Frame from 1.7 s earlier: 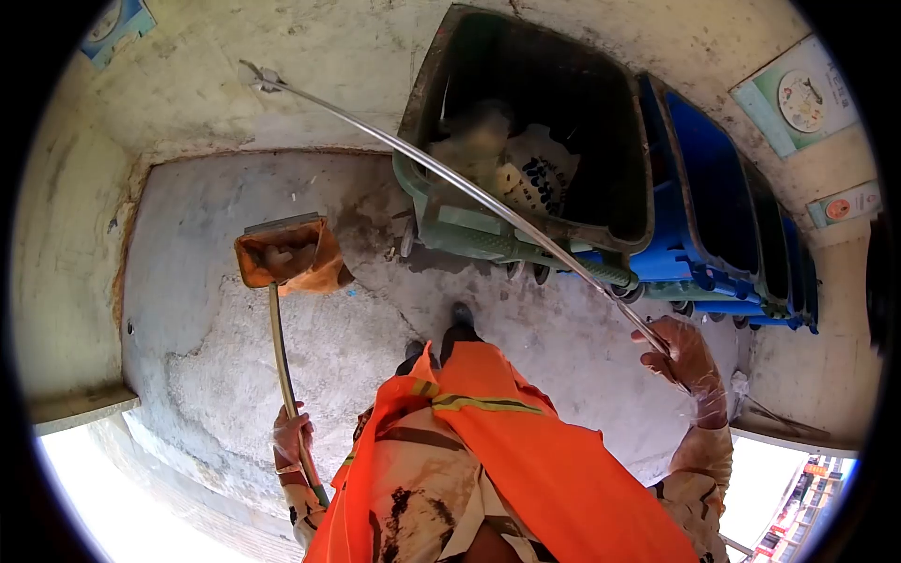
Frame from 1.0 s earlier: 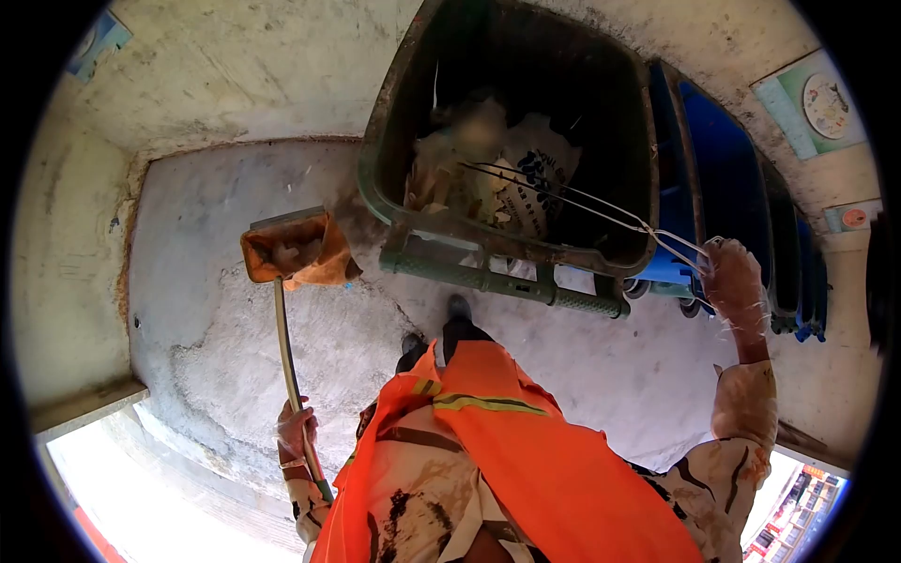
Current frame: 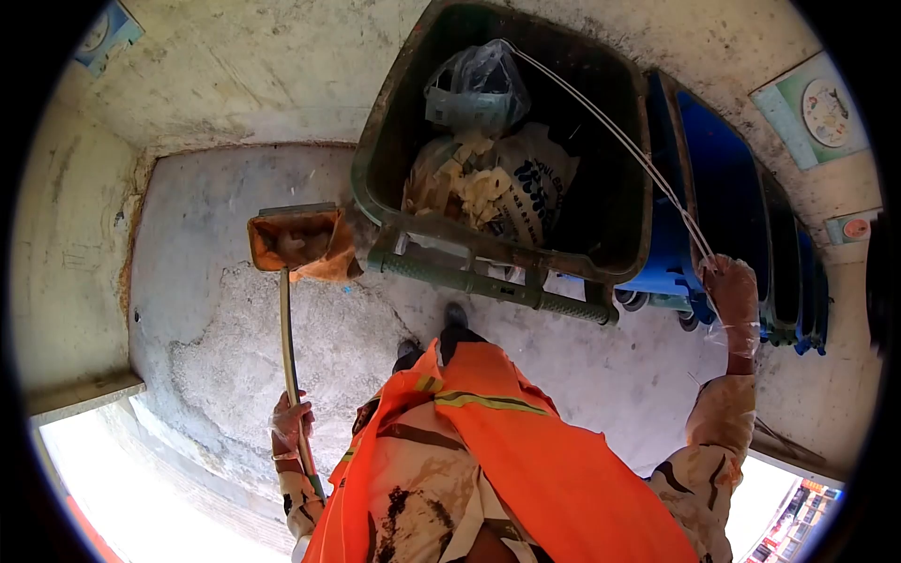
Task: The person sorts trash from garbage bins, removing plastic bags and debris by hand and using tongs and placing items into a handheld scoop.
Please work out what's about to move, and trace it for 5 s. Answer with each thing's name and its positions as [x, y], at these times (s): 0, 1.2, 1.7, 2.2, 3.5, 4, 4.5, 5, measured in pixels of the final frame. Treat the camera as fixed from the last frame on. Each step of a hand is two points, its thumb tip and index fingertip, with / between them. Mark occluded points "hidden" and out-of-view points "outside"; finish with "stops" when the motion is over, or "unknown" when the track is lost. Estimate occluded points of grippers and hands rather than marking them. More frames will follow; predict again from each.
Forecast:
long metal tongs: [626, 144] [321, 213] [268, 259] [396, 244] [568, 192] [586, 229] [618, 202] [645, 259]
orange long-handled scoop: [300, 242] [220, 221] [225, 258] [246, 260] [306, 244] [301, 227] [302, 223] [313, 235]
clear plastic bag: [479, 87] [243, 147] [275, 204] [274, 223] [304, 244] [310, 237] [315, 231] [320, 226]
left hand: [307, 404]/[302, 393] [293, 442]/[280, 425] [305, 464]/[294, 448] [301, 447]/[291, 431] [330, 409]/[323, 396] [325, 396]/[319, 382] [328, 393]/[322, 378] [293, 378]/[291, 365]
right hand: [707, 266]/[712, 269] [477, 226]/[475, 214] [340, 207]/[333, 202] [599, 345]/[640, 297] [665, 235]/[684, 233] [700, 296]/[719, 285] [689, 256]/[718, 243] [723, 346]/[756, 327]

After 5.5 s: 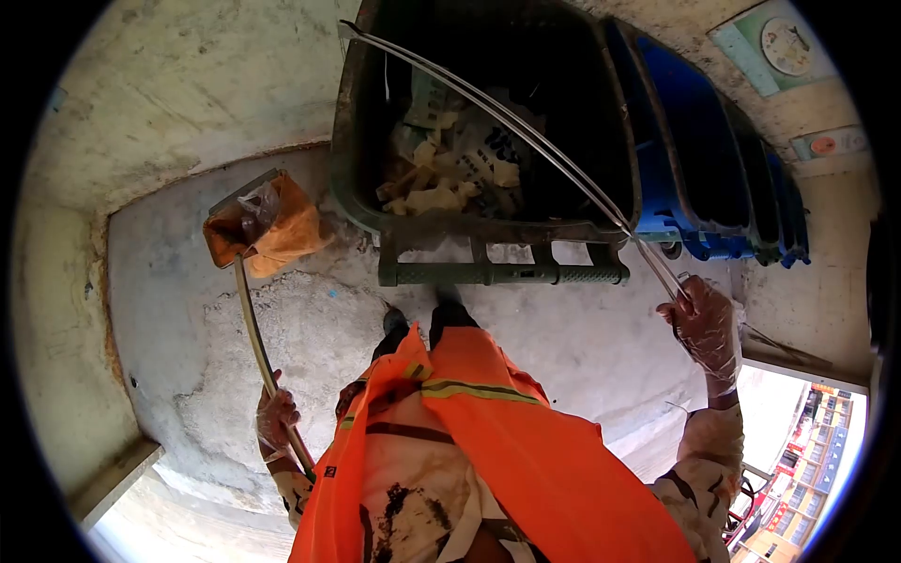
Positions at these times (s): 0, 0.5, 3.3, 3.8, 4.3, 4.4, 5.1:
long metal tongs: [532, 137] [317, 391] hidden hidden hidden [335, 470] [300, 495]
orange long-handled scoop: [263, 225] [215, 153] hidden hidden hidden [219, 314] [176, 240]
clear plastic bag: [256, 211] [191, 137] hidden hidden hidden [208, 303] [189, 215]
white plastic bag with blue lettering: [504, 141] [504, 141] hidden hidden hidden outside [374, 17]
left hand: [276, 389]/[278, 378] [249, 410]/[265, 396] unknown
right hand: [653, 308]/[684, 305] [461, 222]/[468, 203] unknown

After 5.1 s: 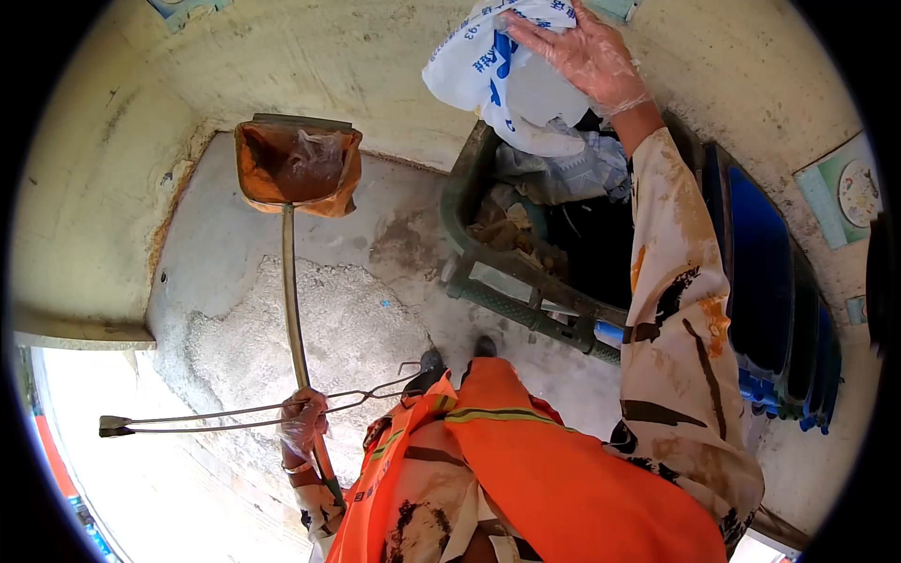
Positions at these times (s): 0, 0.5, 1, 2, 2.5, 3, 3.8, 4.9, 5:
long metal tongs: [268, 415] [256, 474] [255, 459] [264, 382] [395, 237] [389, 198] [685, 227] [658, 308] [659, 309]
orange long-handled scoop: [296, 166] [274, 193] [250, 213] [276, 207] [262, 187] [334, 158] [332, 181] [342, 191] [342, 190]
white plastic bag with blue lettering: [504, 73] [292, 163] [280, 192] [252, 178] [268, 161] [342, 164] [344, 179] [352, 189] [353, 184]
left hand: [320, 398]/[321, 405] [332, 438]/[331, 443] [322, 421]/[320, 426] [259, 373]/[268, 363] [301, 390]/[301, 384] [315, 429]/[322, 432] [313, 369]/[314, 371] [315, 358]/[318, 359] [313, 358]/[316, 359]
right hand: [576, 2]/outside [300, 125]/[295, 129] [234, 135]/[240, 144] [405, 345]/[406, 337] [575, 354]/[601, 359] [477, 215]/[485, 212] [745, 369]/[756, 360] [741, 402]/[749, 392] [743, 396]/[754, 381]

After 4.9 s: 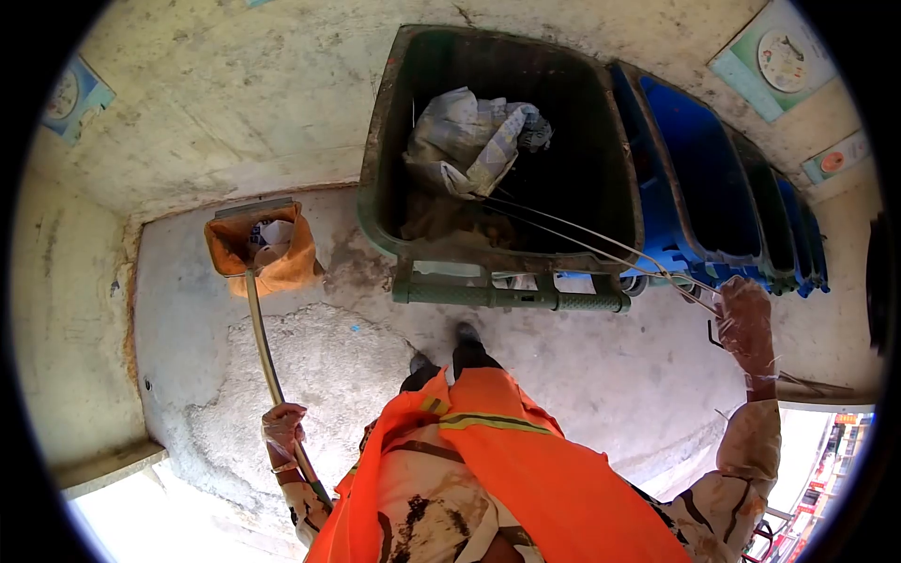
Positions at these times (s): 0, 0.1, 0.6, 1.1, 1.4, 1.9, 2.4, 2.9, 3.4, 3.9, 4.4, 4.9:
long metal tongs: [598, 242] [602, 242] [630, 186] [619, 114] [335, 316] [337, 417] [366, 463] [362, 488] [339, 501] [360, 462] [596, 439] [694, 362]
orange long-handled scoop: [262, 245] [261, 244] [266, 262] [250, 252] [248, 184] [236, 183] [225, 295] [212, 332] [183, 370] [285, 411] [624, 421] [698, 379]
white plastic bag with blue lettering: [270, 239] [270, 234] [269, 251] [249, 242] [243, 172] [216, 233] [199, 289] [184, 329] [159, 373] [259, 397] hidden hidden
pastel patterned cloth: [467, 141] [467, 141] [467, 141] [467, 141] [467, 141] [467, 141] [457, 141] [489, 91] [682, 32] [794, 306] [701, 435] [697, 437]
left hand: [298, 410]/[302, 410] [296, 410]/[300, 410] [305, 423]/[308, 422] [286, 421]/[295, 410] [253, 426]/[273, 373] [271, 426]/[295, 443] [320, 481]/[328, 481] [310, 508]/[332, 515] [289, 516]/[306, 522] [300, 474]/[316, 484] [584, 441]/[589, 450] [684, 389]/[682, 393]
right hand: [721, 304]/[725, 291] [722, 296]/[728, 278] [746, 265]/[751, 246] [718, 228]/[722, 231] [510, 296]/[509, 284] [500, 159]/[481, 132] [485, 151]/[480, 140] [523, 48]/[518, 50] [784, 50]/[768, 39] [823, 350]/[818, 336] [743, 439]/[740, 434] [718, 461]/[718, 457]

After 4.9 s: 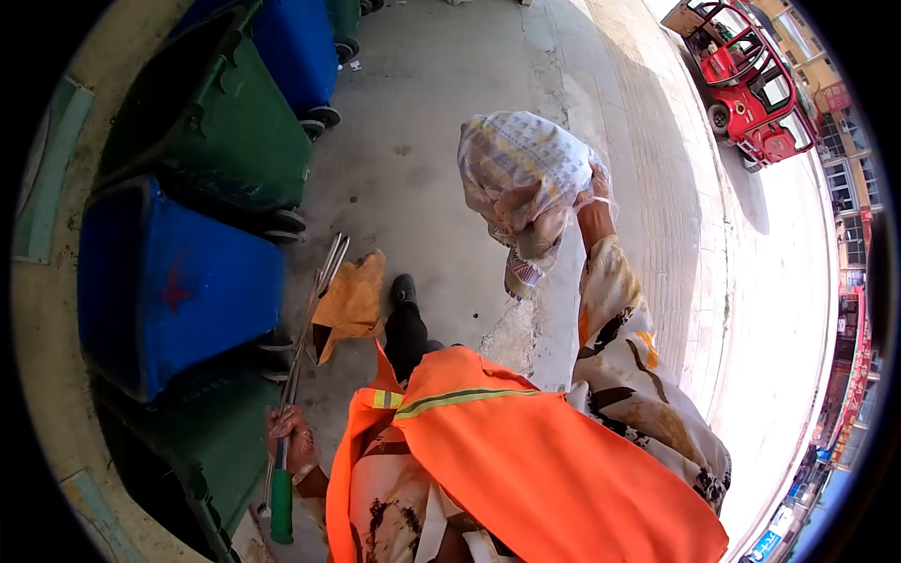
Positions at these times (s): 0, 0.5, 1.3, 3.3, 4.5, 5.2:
long metal tongs: [298, 359] [308, 261] [267, 252] [552, 513] outside outside
orange long-handled scoop: [348, 305] [342, 256] [325, 235] [478, 500] outside outside
white plastic bag with blue lettering: hidden hidden hidden [470, 511] outside outside
pastel patterned cloth: [524, 183] [570, 214] [550, 206] [491, 93] stops
left hand: [338, 394]/[343, 399] [273, 279]/[277, 282] [229, 294]/[228, 300] [541, 521]/[547, 518] outside outside
right hand: [587, 163]/[581, 157] [611, 195]/[604, 188] [591, 180]/[583, 175] [468, 462]/[460, 464] outside outside

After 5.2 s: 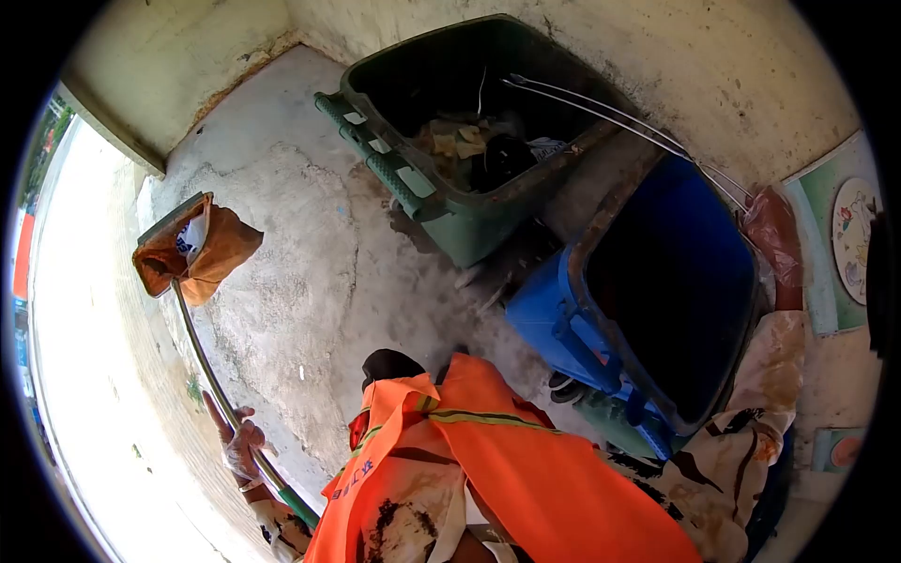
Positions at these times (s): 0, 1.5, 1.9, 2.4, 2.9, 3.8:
long metal tongs: [633, 124] [670, 200] [714, 365] [583, 156] [532, 120] [655, 227]
orange long-handled scoop: [194, 249] [290, 111] [301, 111] [308, 103] [291, 114] [323, 91]
white plastic bag with blue lettering: [193, 234] [294, 103] [308, 103] [315, 98] [295, 107] [331, 85]
dark cloth with white stripes: [500, 158] [611, 42] [673, 201] hidden hidden hidden
small grey-white patterned rag: [545, 146] [545, 146] [545, 146] [545, 146] [522, 127] [613, 233]
left hand: [247, 420]/[209, 393] [240, 181]/[242, 177] [246, 182]/[249, 179] [254, 165]/[256, 163] [241, 174]/[243, 173] [262, 154]/[266, 153]
right hand: [752, 207]/[756, 207] [590, 398]/[588, 411] [600, 558]/outside [634, 268]/[654, 256] [570, 143]/[578, 144] [609, 424]/[637, 441]

